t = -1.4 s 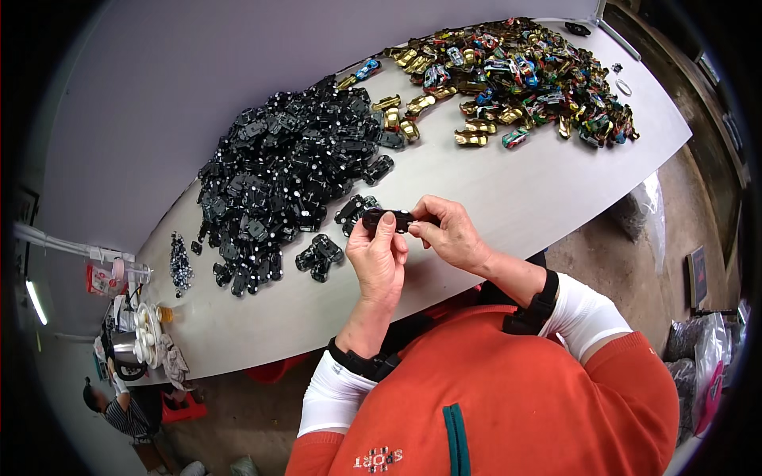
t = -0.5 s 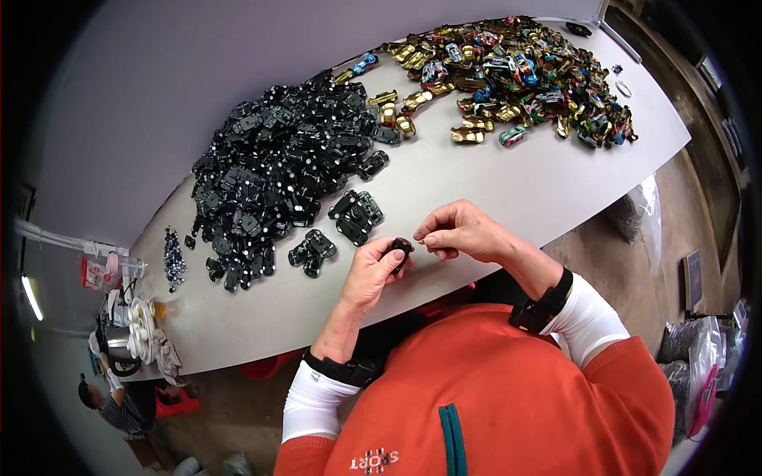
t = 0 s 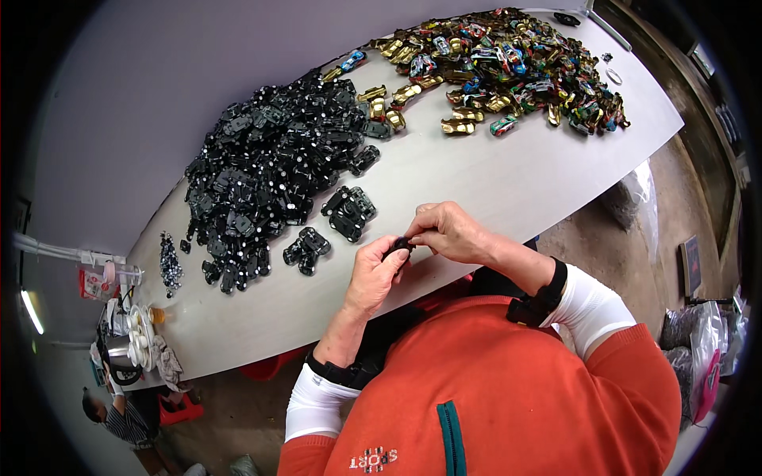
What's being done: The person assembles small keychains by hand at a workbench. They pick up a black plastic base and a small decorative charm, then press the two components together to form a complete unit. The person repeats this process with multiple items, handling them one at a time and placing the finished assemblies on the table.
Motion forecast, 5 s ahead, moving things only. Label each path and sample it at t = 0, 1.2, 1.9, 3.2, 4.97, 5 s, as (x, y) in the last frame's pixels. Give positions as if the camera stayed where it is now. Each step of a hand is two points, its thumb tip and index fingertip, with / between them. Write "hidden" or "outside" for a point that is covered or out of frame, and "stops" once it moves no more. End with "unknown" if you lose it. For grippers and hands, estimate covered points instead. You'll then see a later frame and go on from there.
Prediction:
green, red and white toy car shell: (504, 125) (504, 125) (478, 147) (411, 228) (378, 257) (376, 254)
black toy car chassis: (345, 226) (345, 226) hidden (385, 252) (378, 255) (376, 252)
left hand: (407, 249)/(412, 249) (421, 279)/(422, 281) (358, 221)/(330, 219) (380, 260)/(375, 235) (375, 253)/(375, 240) (366, 252)/(366, 238)
right hand: (411, 236)/(406, 238) (515, 161)/(509, 150) (487, 153)/(487, 139) (422, 237)/(416, 217) (406, 253)/(403, 240) (411, 247)/(405, 241)

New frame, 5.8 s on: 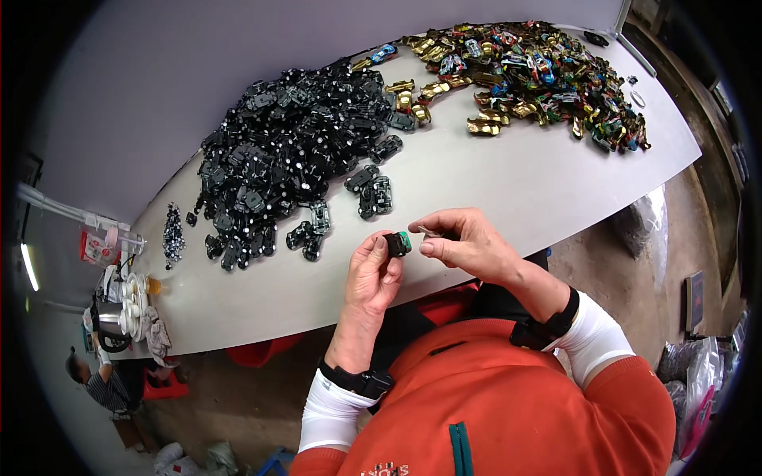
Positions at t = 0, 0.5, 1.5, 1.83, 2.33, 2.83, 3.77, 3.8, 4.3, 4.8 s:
green, red and white toy car shell: (402, 242) (398, 244) (407, 236) (395, 243) (393, 235) (415, 227) (404, 230) (404, 231) (401, 241) (403, 228)
black toy car chassis: (394, 245) (396, 250) (402, 242) (392, 252) (388, 242) (375, 241) (391, 234) (390, 235) (399, 247) (407, 236)
small metal pry tool: (429, 232) (431, 249) (438, 237) (427, 235) (415, 230) hidden hidden hidden hidden hidden
left hand: (380, 240)/(389, 233) (385, 249)/(389, 230) (392, 236)/(397, 222) (409, 253)/(390, 217) (401, 249)/(390, 224) (371, 252)/(369, 222) (401, 249)/(394, 218) (402, 251)/(394, 220) (410, 254)/(400, 223) (421, 237)/(407, 215)
right hand: (423, 248)/(415, 237) (420, 253)/(420, 241) (421, 241)/(420, 229) (413, 266)/(410, 236) (401, 256)/(402, 231) (416, 245)/(413, 227) (417, 247)/(407, 213) (418, 249)/(404, 213) (422, 253)/(400, 231) (427, 245)/(393, 209)

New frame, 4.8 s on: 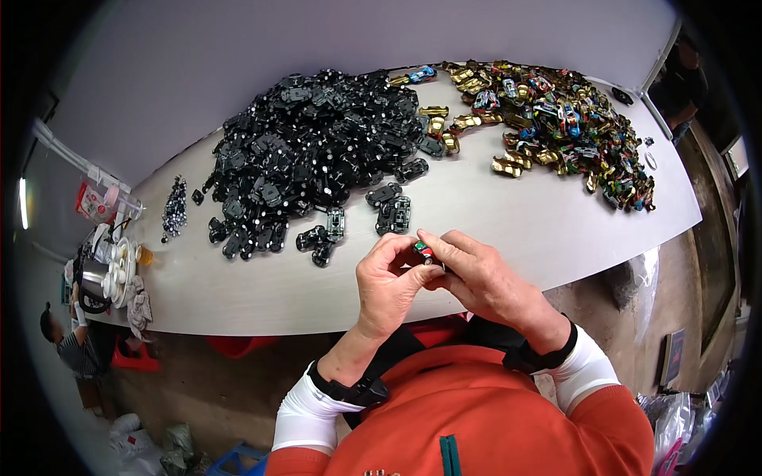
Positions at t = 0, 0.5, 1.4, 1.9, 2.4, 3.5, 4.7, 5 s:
green, red and white toy car shell: (424, 252) (407, 246) hidden hidden (430, 266) (428, 275) hidden hidden
black toy car chassis: (426, 261) (394, 245) (409, 250) (405, 241) (422, 269) (421, 278) hidden hidden
black toy car chassis: (385, 218) (385, 218) (385, 218) (385, 218) (385, 218) (385, 218) (379, 237) (382, 240)
small metal pry tool: hidden (447, 235) (435, 252) (428, 261) hidden (446, 261) hidden hidden
left hand: (438, 263)/(428, 241) (389, 238)/(395, 237) (409, 244)/(407, 240) (403, 238)/(406, 236) (420, 266)/(429, 261) (424, 290)/(430, 284) (365, 232)/(377, 227) (367, 231)/(387, 221)
right hand: (442, 272)/(420, 234) (445, 244)/(436, 236) (434, 255)/(430, 256) (432, 266)/(429, 266) (441, 268)/(437, 267) (452, 257)/(450, 261) (401, 251)/(395, 247) (492, 184)/(495, 178)

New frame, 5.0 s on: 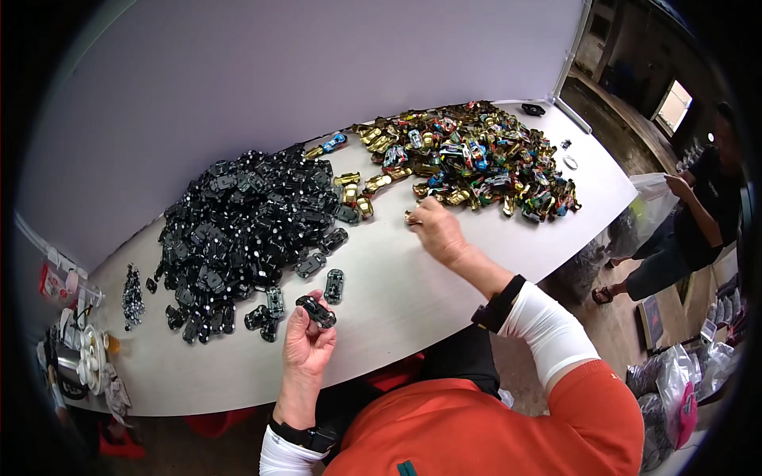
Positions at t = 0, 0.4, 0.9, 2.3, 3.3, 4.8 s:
black toy car chassis: (316, 311) (337, 316) (349, 317) (344, 317) (358, 330) (340, 313)
white, green and gold toy car shell: (414, 219) (407, 236) (409, 252) (353, 304) (342, 317) (353, 306)
left hand: (300, 306)/(317, 293) (325, 311)/(338, 301) (337, 316)/(348, 299) (350, 327)/(342, 300) (356, 321)/(352, 297) (340, 308)/(336, 306)
right hand: (408, 236)/(409, 231) (417, 232)/(418, 234) (413, 245)/(420, 236) (366, 313)/(362, 301) (362, 320)/(345, 283) (364, 313)/(361, 314)

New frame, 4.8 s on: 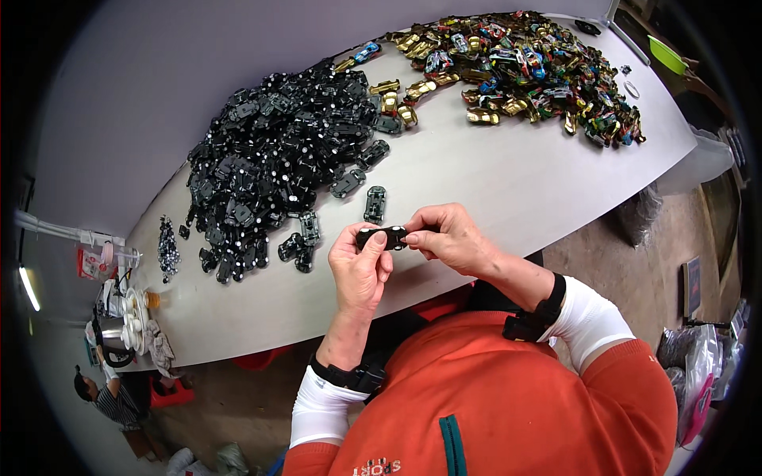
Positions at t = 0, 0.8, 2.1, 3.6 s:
black toy car chassis: (381, 238) (375, 230) (397, 258) hidden
white, green and gold toy car shell: (482, 117) (482, 117) (482, 117) (464, 172)
left hand: (381, 232)/(376, 230) (371, 222)/(373, 219) (405, 260)/(411, 259) (382, 215)/(360, 206)
right hand: (408, 237)/(405, 238) (403, 244)/(401, 245) (418, 252)/(412, 253) (469, 164)/(463, 157)

